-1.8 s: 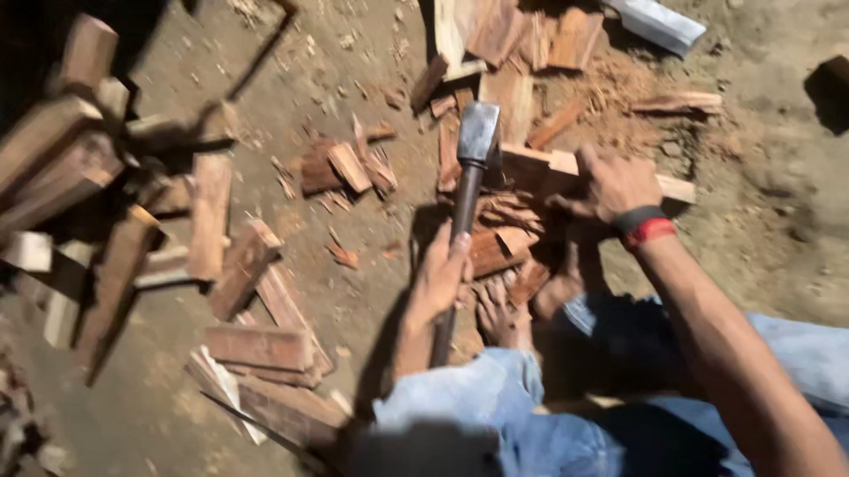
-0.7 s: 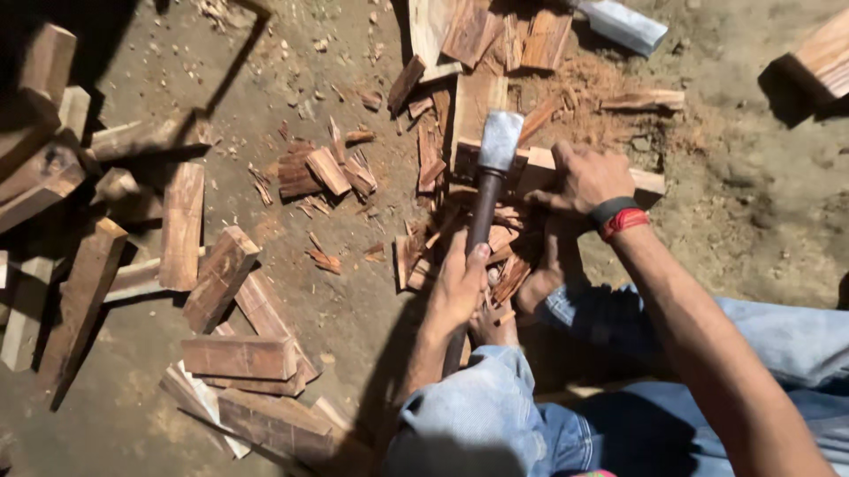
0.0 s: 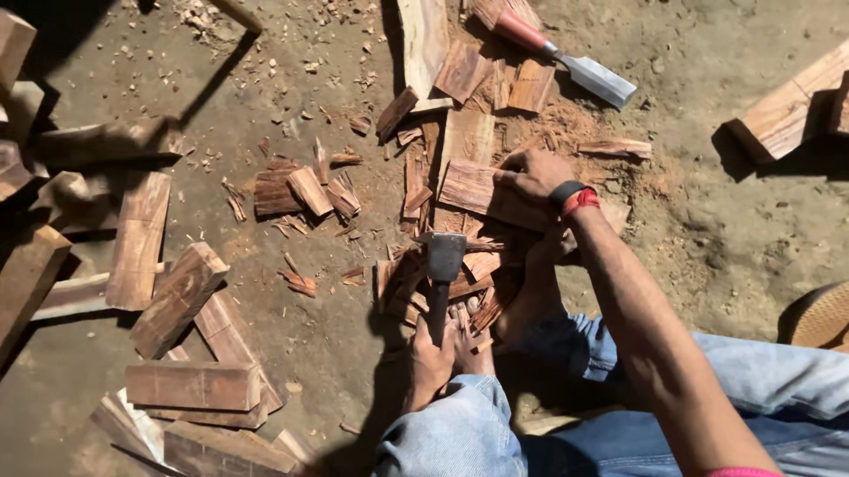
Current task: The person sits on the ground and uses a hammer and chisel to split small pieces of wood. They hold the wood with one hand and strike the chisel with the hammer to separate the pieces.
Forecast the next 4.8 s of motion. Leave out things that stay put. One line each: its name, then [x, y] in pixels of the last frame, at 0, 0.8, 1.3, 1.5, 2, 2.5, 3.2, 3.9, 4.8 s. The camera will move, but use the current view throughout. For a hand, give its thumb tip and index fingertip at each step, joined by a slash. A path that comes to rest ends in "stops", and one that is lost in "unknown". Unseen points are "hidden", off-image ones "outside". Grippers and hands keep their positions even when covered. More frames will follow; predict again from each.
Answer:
adze-style hammer with dark handle: [440, 281] [438, 235] [456, 207] [434, 170] [440, 164] [447, 161] [465, 220] [461, 217] [423, 273]
reddish wooden block with saw cuts: [531, 201] [529, 202] [525, 207] [525, 207] [525, 207] [525, 205] [519, 198] [522, 202] [507, 195]
left hand: [453, 325]/[438, 316] [437, 292]/[442, 286] [462, 249]/[459, 251] [436, 273]/[438, 260] [440, 268]/[441, 253] [445, 259]/[444, 244] [466, 259]/[465, 257] [453, 257]/[459, 260] [442, 311]/[433, 304]
right hand: [492, 174]/[498, 167] [527, 215]/[541, 177] [523, 235]/[534, 185] [523, 233]/[537, 190] [526, 231]/[538, 182] [522, 230]/[532, 182] [524, 228]/[534, 182] [519, 227]/[530, 173] [484, 187]/[496, 149]

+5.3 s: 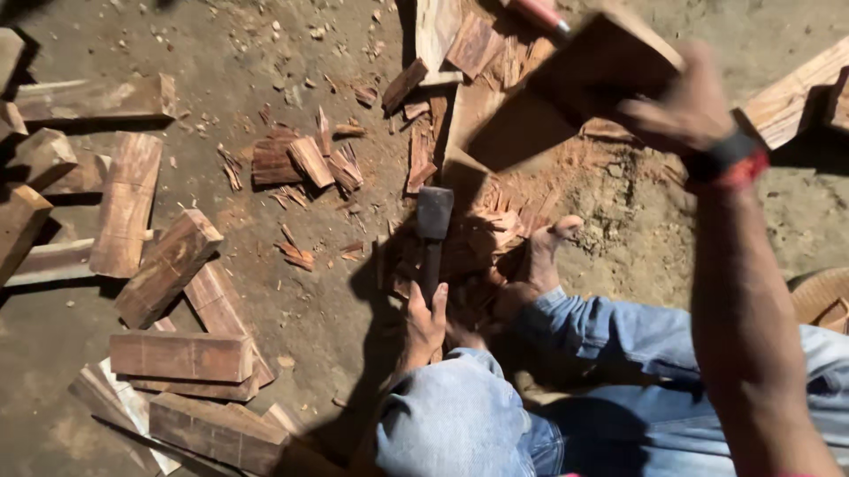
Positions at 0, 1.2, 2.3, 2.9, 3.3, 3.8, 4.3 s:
adze-style hammer with dark handle: [432, 245] [435, 222] [419, 233] [430, 255] [420, 250] [268, 194] [265, 150]
wide chisel with red handle: [554, 24] [554, 24] [554, 24] [554, 24] [576, 41] hidden [648, 57]
reddish wooden block with saw cuts: [570, 93] [539, 156] [549, 144] [542, 154] stops
left hand: [443, 286]/[423, 277] [445, 268]/[432, 263] [440, 278]/[430, 279] [444, 297]/[449, 289] [430, 290]/[435, 289] [372, 159]/[354, 159] [370, 138]/[345, 138]
right hand: [650, 67]/[609, 57] [607, 173]/[608, 171] [612, 152]/[605, 132] [597, 46]/[597, 26] [545, 50]/[535, 11] outside [518, 43]/[531, 56]

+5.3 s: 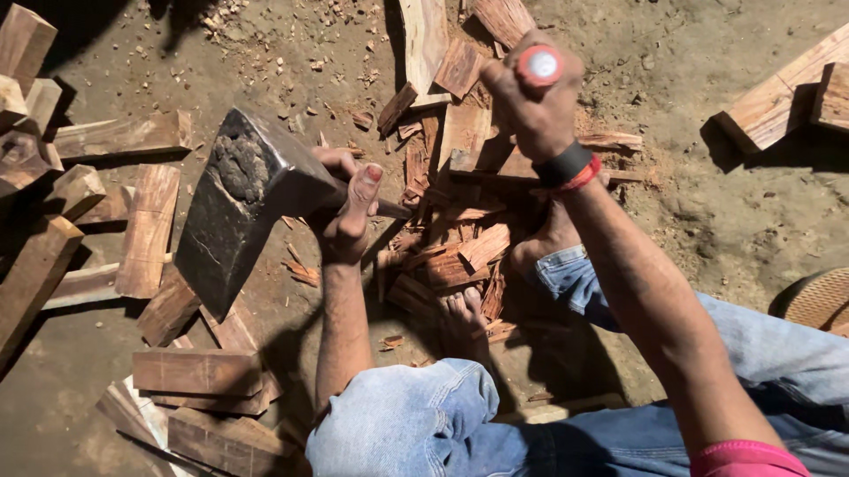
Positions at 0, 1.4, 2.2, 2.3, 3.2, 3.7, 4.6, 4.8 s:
adze-style hammer with dark handle: [276, 188] [76, 334] [261, 229] [274, 232] [204, 253] [99, 285] [287, 232] [301, 236]
wide chisel with red handle: [528, 95] [474, 125] [539, 65] [543, 80] [468, 115] [464, 127] [536, 97] [548, 103]
left hand: [373, 171]/[352, 175] [260, 315]/[233, 207] [346, 206]/[322, 213] [355, 195]/[332, 202] [124, 270]/[95, 228] [211, 267]/[216, 178] [371, 195]/[348, 201] [383, 197]/[356, 202]
right hand: [489, 70]/[502, 79] [434, 132]/[463, 131] [502, 17]/[513, 31] [519, 32]/[531, 52] [433, 103]/[450, 107] [426, 129]/[448, 133] [501, 81]/[515, 94] [522, 62]/[542, 87]

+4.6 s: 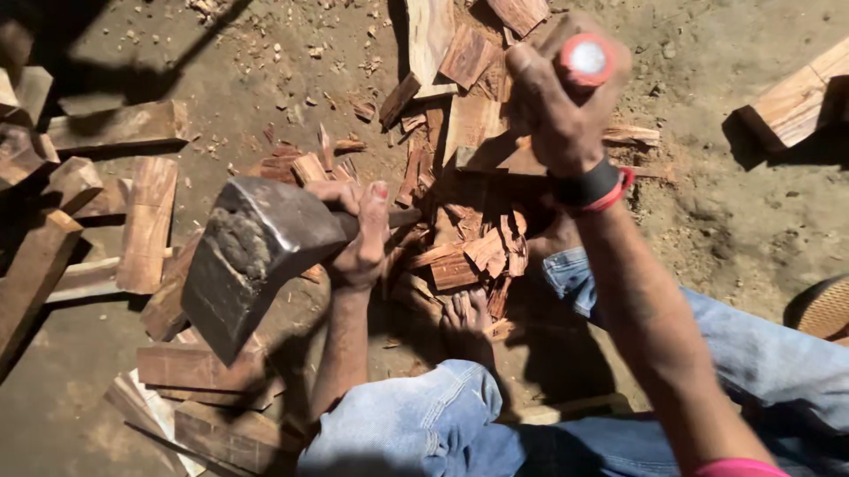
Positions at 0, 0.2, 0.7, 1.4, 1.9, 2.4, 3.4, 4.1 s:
adze-style hammer with dark handle: [285, 236] [300, 240] [304, 224] [435, 108] [285, 213] [287, 193] [157, 144] [329, 144]
wide chisel with red handle: [557, 93] [570, 100] [528, 101] [507, 114] [555, 100] [552, 99] [477, 98] [480, 117]
left hand: [375, 195]/[350, 202] [388, 198]/[358, 203] [408, 176]/[385, 172] [443, 180]/[433, 151] [370, 168]/[352, 194] [370, 185]/[354, 196] [347, 211]/[337, 139] [390, 210]/[378, 199]
right hand: [519, 74]/[532, 88] [542, 52]/[563, 80] [479, 85]/[508, 96] [471, 118]/[491, 115] [526, 72]/[543, 87] [529, 69]/[545, 83] [437, 94]/[465, 96] [465, 113]/[464, 104]

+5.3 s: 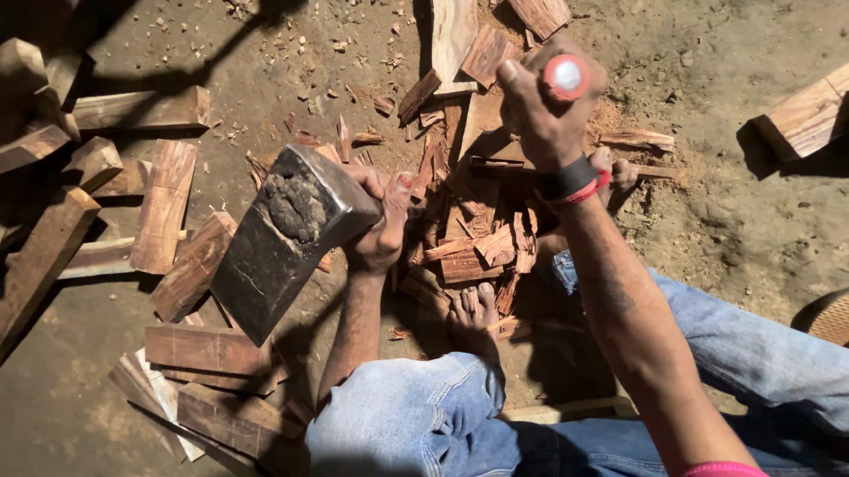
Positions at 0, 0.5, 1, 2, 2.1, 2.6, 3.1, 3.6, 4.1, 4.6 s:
adze-style hammer with dark handle: [318, 219] [324, 217] [365, 142] [235, 232] [273, 240] [275, 248] [267, 247] [268, 241] [303, 202] [477, 128]
wide chisel with red handle: [544, 103] [548, 104] [489, 115] [394, 132] [486, 92] [590, 84] [551, 88] [547, 92] [535, 104] hidden
left hand: [406, 177]/[381, 191] [410, 181]/[388, 196] [404, 156]/[392, 143] [347, 187]/[315, 192] [356, 199]/[322, 205] [364, 204]/[331, 211] [354, 198]/[323, 208] [364, 194]/[348, 214] [404, 186]/[397, 184] [467, 178]/[466, 160]
right hand: [517, 66]/[532, 85] [516, 68]/[530, 89] [471, 102]/[475, 92] [356, 127]/[367, 121] [436, 79]/[459, 64] [567, 42]/[581, 70] [509, 62]/[534, 81] [507, 72]/[530, 85] [489, 102]/[517, 102] [488, 119]/[508, 113]

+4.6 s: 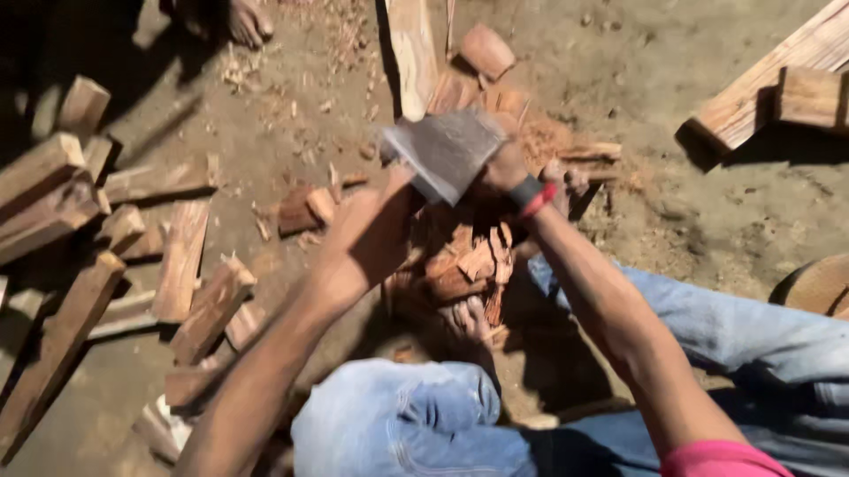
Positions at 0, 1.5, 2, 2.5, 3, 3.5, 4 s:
adze-style hammer with dark handle: [431, 162] [241, 217] [312, 175] [387, 265] [286, 267] [286, 283] [236, 199]
wide chisel with red handle: hidden [475, 153] [508, 171] [554, 110] [526, 146] [524, 149] [488, 159]
left hand: [427, 204]/[427, 190] [321, 187]/[301, 197] [353, 209]/[344, 214] [410, 280]/[401, 280] [354, 217]/[329, 221] [360, 230]/[339, 239] [222, 243]/[166, 203]
right hand: [454, 155]/[472, 148] [445, 153]/[468, 152] [472, 174]/[494, 176] [543, 63]/[560, 78] [518, 108]/[538, 124] [510, 118]/[529, 129] [452, 147]/[464, 144]

